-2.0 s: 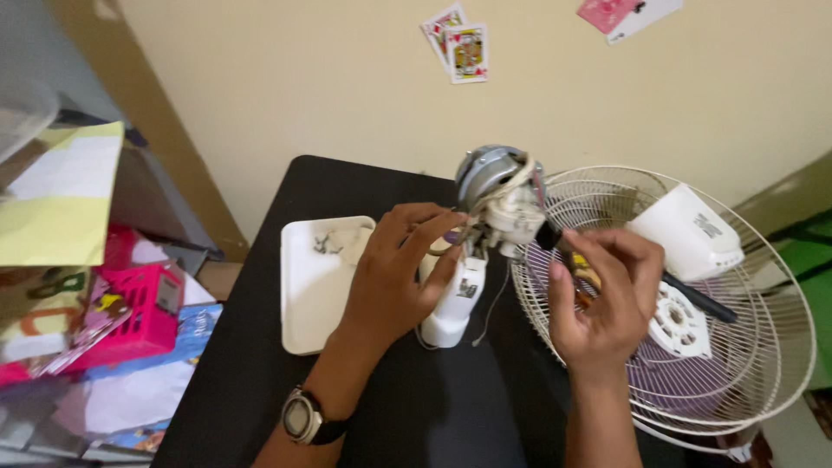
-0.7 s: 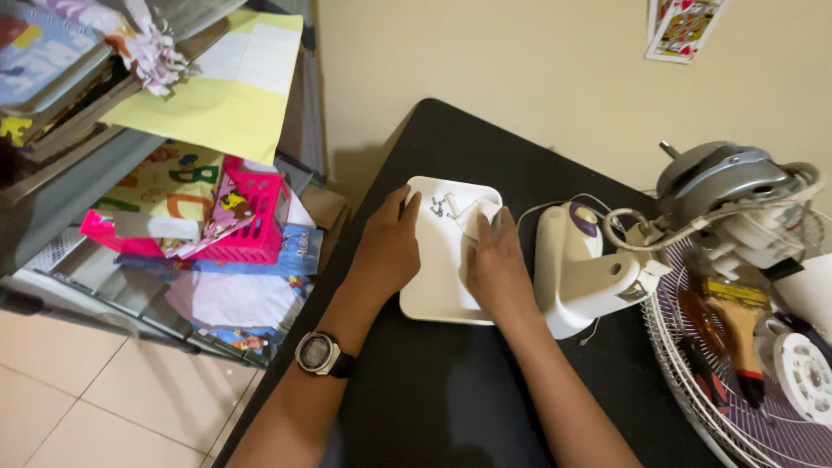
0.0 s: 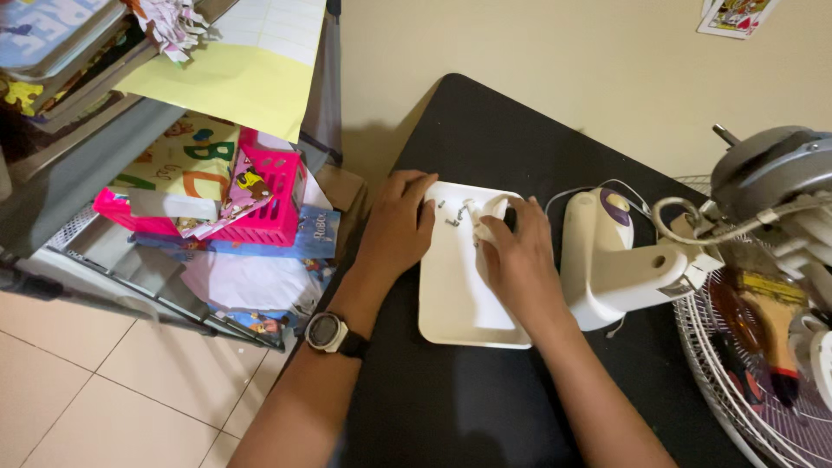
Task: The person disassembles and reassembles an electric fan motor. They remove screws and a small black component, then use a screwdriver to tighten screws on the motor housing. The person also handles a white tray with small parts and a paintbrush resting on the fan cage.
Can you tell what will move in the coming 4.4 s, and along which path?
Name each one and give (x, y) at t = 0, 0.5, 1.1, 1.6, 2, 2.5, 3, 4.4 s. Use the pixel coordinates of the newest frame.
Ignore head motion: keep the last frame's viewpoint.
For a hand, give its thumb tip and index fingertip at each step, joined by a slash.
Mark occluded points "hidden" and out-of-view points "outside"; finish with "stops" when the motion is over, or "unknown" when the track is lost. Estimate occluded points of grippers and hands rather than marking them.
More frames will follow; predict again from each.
white plastic tray: (465, 265) (464, 261) (470, 263) (491, 270) stops
small metal screw: hidden hidden hidden hidden (524, 218) (502, 229) hidden hidden
left hand: (432, 204)/(433, 176) (429, 206)/(436, 184) (430, 206)/(437, 184) (466, 240)/(493, 222) (477, 244)/(482, 236) (464, 218)/(467, 216) (464, 246)/(494, 219) (457, 228)/(463, 221)
right hand: (485, 248)/(487, 219) (462, 235)/(460, 220) (505, 217)/(503, 210) (532, 216)/(524, 213) (530, 218)/(522, 215) (506, 234)/(505, 223) (521, 227)/(522, 217) (497, 245)/(498, 236)

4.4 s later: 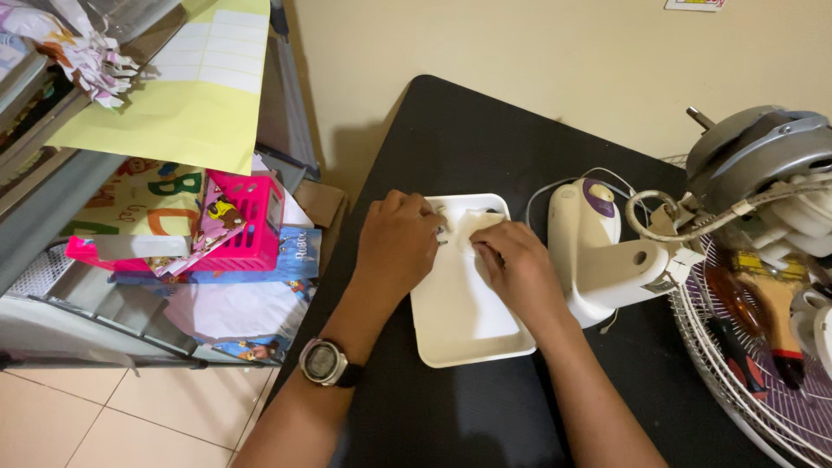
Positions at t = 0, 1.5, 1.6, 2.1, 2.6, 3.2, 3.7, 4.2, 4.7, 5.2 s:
fan motor on white stand: (764, 186) (764, 186) (764, 186) (764, 186) (764, 186) (766, 186) (749, 180) (778, 184) (796, 191) (796, 191)
left hand: (434, 235)/(439, 227) (418, 228)/(428, 217) (417, 230)/(428, 218) (424, 208)/(440, 189) (587, 240)/(603, 216) outside outside outside (745, 231)/(766, 169) (448, 260)/(450, 244)
right hand: (475, 249)/(474, 240) (475, 253)/(474, 243) (475, 250)/(475, 240) (504, 258)/(502, 245) (623, 316)/(634, 296) outside outside outside outside (507, 304)/(503, 293)

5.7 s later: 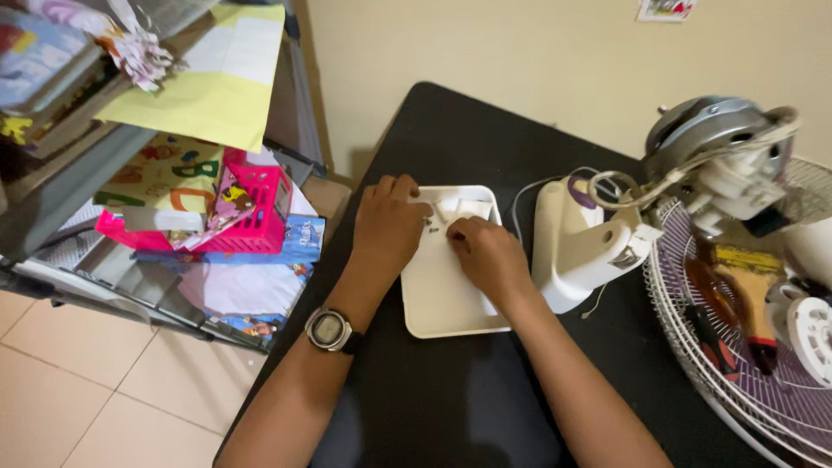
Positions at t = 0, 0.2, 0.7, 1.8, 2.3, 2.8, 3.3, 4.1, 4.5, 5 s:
red and black screwdriver: (709, 335) (709, 335) (709, 335) (709, 335) (709, 335) (709, 335) (715, 323) (727, 301) (788, 297) (773, 289)
small metal screw: hidden hidden hidden (676, 284) (669, 281) (669, 280) (701, 295) (725, 279) (722, 271) (713, 277)
left hand: (418, 220)/(429, 216) (421, 215)/(423, 215) (419, 210)/(419, 213) (675, 287)/(684, 278) (667, 286)/(679, 274) (672, 286)/(683, 275) (682, 299)/(698, 289) (711, 283)/(723, 271) (711, 281)/(712, 265) (716, 287)/(716, 266)
right hand: (456, 240)/(452, 235) (452, 235)/(449, 230) (468, 261)/(469, 250) (673, 292)/(663, 283) (659, 289)/(656, 279) (663, 291)/(654, 279) (715, 287)/(716, 275) (704, 292)/(710, 273) (730, 288)/(737, 268) (709, 291)/(716, 279)

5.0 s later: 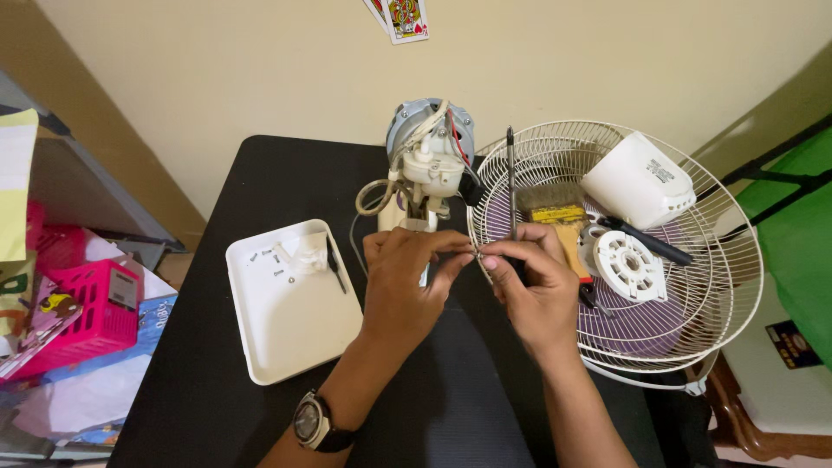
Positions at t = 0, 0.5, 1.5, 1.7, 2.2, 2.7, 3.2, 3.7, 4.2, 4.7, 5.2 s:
fan motor on white stand: (432, 153) (432, 153) (444, 153) (453, 149) (464, 147) (452, 142) (448, 146) (442, 151) stops
red and black screwdriver: (515, 247) (514, 248) (535, 213) (536, 214) (526, 214) (505, 200) (506, 193) (510, 195) (527, 282) (536, 324) (598, 276)
small metal screw: (476, 250) (478, 252) (484, 189) (481, 195) (472, 191) hidden hidden hidden hidden hidden (497, 219)
left hand: (472, 259)/(463, 242) (460, 253)/(456, 237) (454, 190)/(459, 167) (457, 192)/(471, 167) (466, 167)/(492, 135) (466, 153)/(483, 135) (461, 180)/(470, 139) (443, 209)/(453, 150) (447, 284)/(471, 267) (472, 235)/(489, 227) (484, 203)/(500, 202)
right hand: (486, 261)/(487, 250) (484, 258)/(488, 250) (495, 194)/(504, 184) (491, 200)/(502, 188) (477, 203)/(487, 194) (466, 193)/(474, 185) (468, 189)/(482, 181) (471, 188)/(483, 179) (518, 266)/(523, 221) (509, 335)/(506, 277) (621, 313)/(649, 271)

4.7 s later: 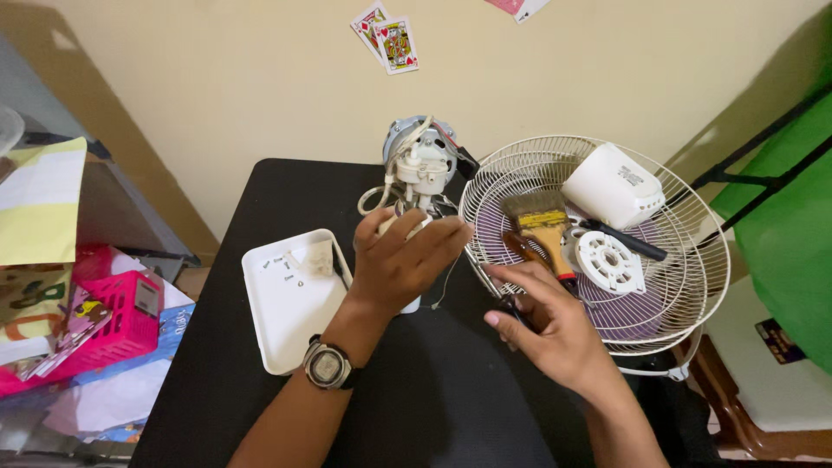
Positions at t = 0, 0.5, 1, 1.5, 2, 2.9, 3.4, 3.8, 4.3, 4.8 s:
fan motor on white stand: (421, 159) (421, 159) (421, 159) (426, 162) (426, 154) (436, 162) stops
red and black screwdriver: (512, 306) (561, 262) (565, 252) (563, 254) (561, 262) (534, 242) (530, 221) (527, 221) (530, 222) (519, 216)
small metal screw: hidden (475, 217) (460, 196) (470, 193) (466, 196) (460, 200) (469, 188) stops
left hand: (456, 232)/(470, 224) (464, 204)/(476, 202) (454, 223)/(437, 146) (429, 214)/(446, 152) (466, 220)/(471, 219) (451, 201)/(461, 156) (442, 206)/(457, 169) (443, 206)/(458, 167) (445, 205)/(459, 169) (450, 204)/(461, 167)
right hand: (493, 321)/(488, 270) (582, 292)/(606, 258) (573, 278)/(603, 251) (578, 269)/(603, 257) (585, 273)/(597, 259) (538, 255)/(540, 235) (540, 234)/(534, 210) (538, 241)/(531, 213) (549, 245)/(531, 210) (539, 256)/(528, 210)

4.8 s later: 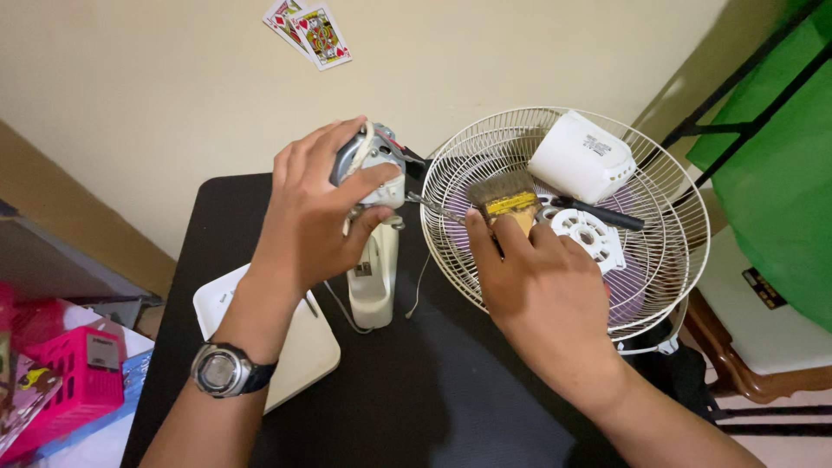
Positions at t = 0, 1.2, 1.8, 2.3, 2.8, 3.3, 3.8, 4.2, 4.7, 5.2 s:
fan motor on white stand: (370, 169) (392, 174) (392, 171) (393, 172) (393, 171) (394, 173) (393, 172) (396, 171) stops
red and black screwdriver: (468, 220) (515, 201) (524, 209) (597, 219) (582, 218) (579, 198) (576, 216) (580, 216) (575, 217) (592, 218)
left hand: (391, 216)/(394, 173) (421, 198)/(392, 110) (415, 197)/(391, 110) (415, 198)/(391, 111) (414, 198)/(391, 111) (416, 199)/(392, 111) stops
right hand: (497, 261)/(476, 211) (501, 207)/(493, 193) (483, 209)/(483, 194) (483, 227)/(491, 199) (463, 217)/(466, 192) (466, 217)/(463, 194) (464, 207)/(463, 196) (466, 204)/(459, 195) (451, 203)/(458, 193) (452, 192)/(457, 198)

